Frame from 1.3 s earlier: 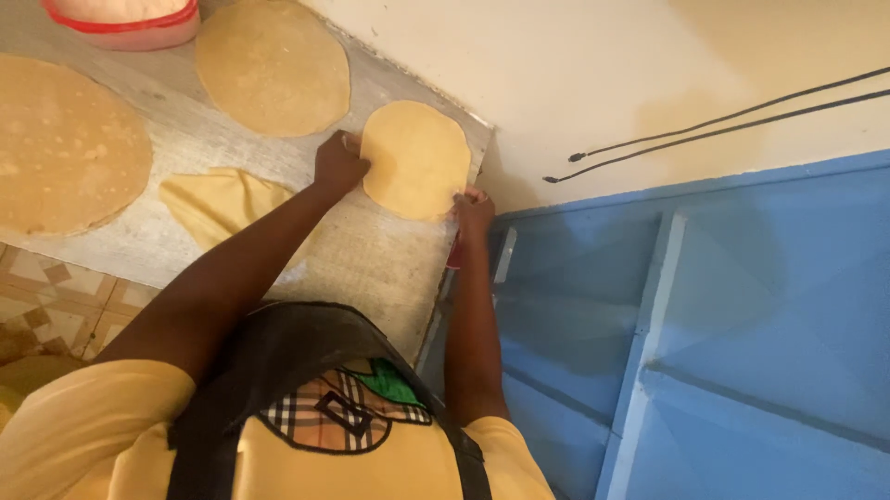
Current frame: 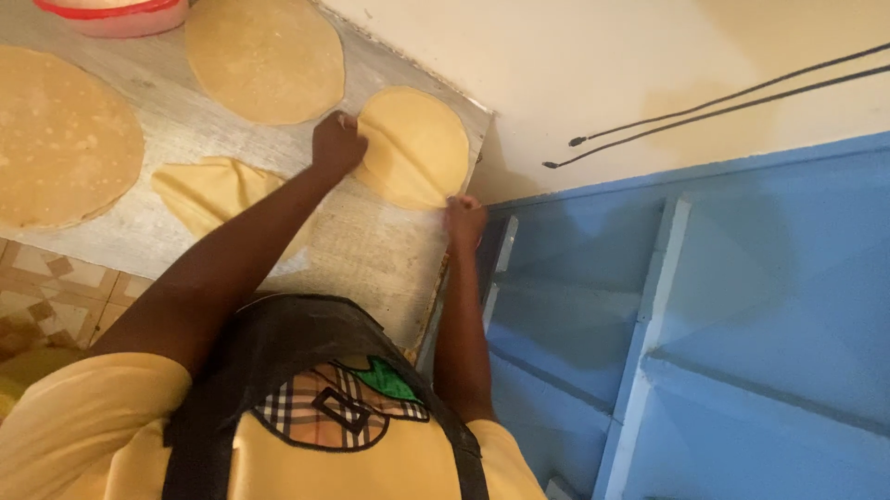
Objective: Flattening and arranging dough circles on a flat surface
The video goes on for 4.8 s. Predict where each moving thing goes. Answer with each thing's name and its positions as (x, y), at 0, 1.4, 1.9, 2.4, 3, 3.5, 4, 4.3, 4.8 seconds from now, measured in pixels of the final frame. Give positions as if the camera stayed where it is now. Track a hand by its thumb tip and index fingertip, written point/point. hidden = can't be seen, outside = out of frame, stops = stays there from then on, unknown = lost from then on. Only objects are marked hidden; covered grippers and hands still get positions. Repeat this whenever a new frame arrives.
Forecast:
thin pale yellow dough sheet: (220, 197) (220, 197) (220, 197) (220, 197) (220, 197) (220, 197) (234, 203) (221, 215) (254, 238)
left hand: (359, 137)/(351, 133) (363, 135)/(356, 127) (364, 136)/(353, 116) (361, 140)/(357, 109) (368, 118)/(369, 96) (347, 130)/(342, 98) (179, 193)/(163, 151) (149, 206)/(150, 205) (207, 186)/(208, 161)
right hand: (449, 199)/(453, 198) (461, 167)/(466, 167) (451, 175)/(457, 174) (458, 175)/(465, 176) (455, 167)/(463, 170) (451, 179)/(460, 184) (285, 203)/(293, 189) (282, 236)/(283, 232) (311, 238)/(327, 224)

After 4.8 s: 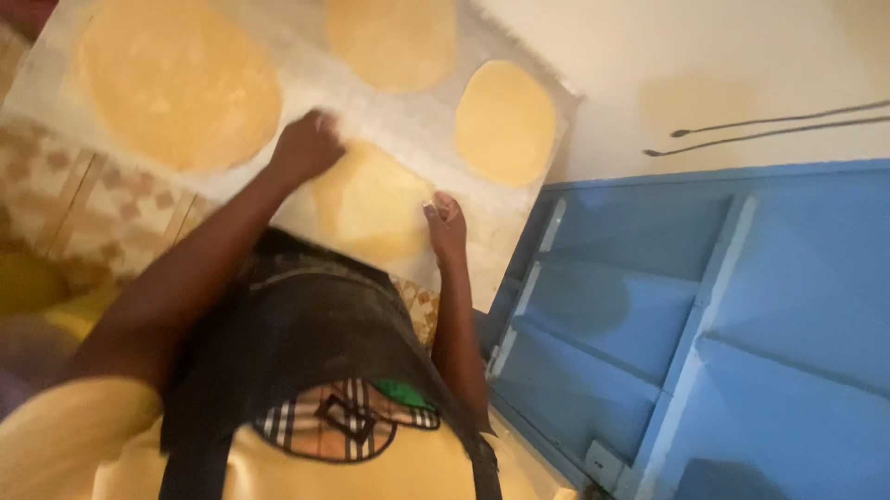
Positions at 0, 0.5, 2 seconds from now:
thin pale yellow dough sheet: (373, 197) (390, 185) (404, 166)
left hand: (342, 146)/(339, 121) (342, 157)/(356, 117) (359, 139)/(357, 139)
right hand: (427, 201)/(435, 190) (440, 181)/(442, 158) (449, 158)/(454, 154)

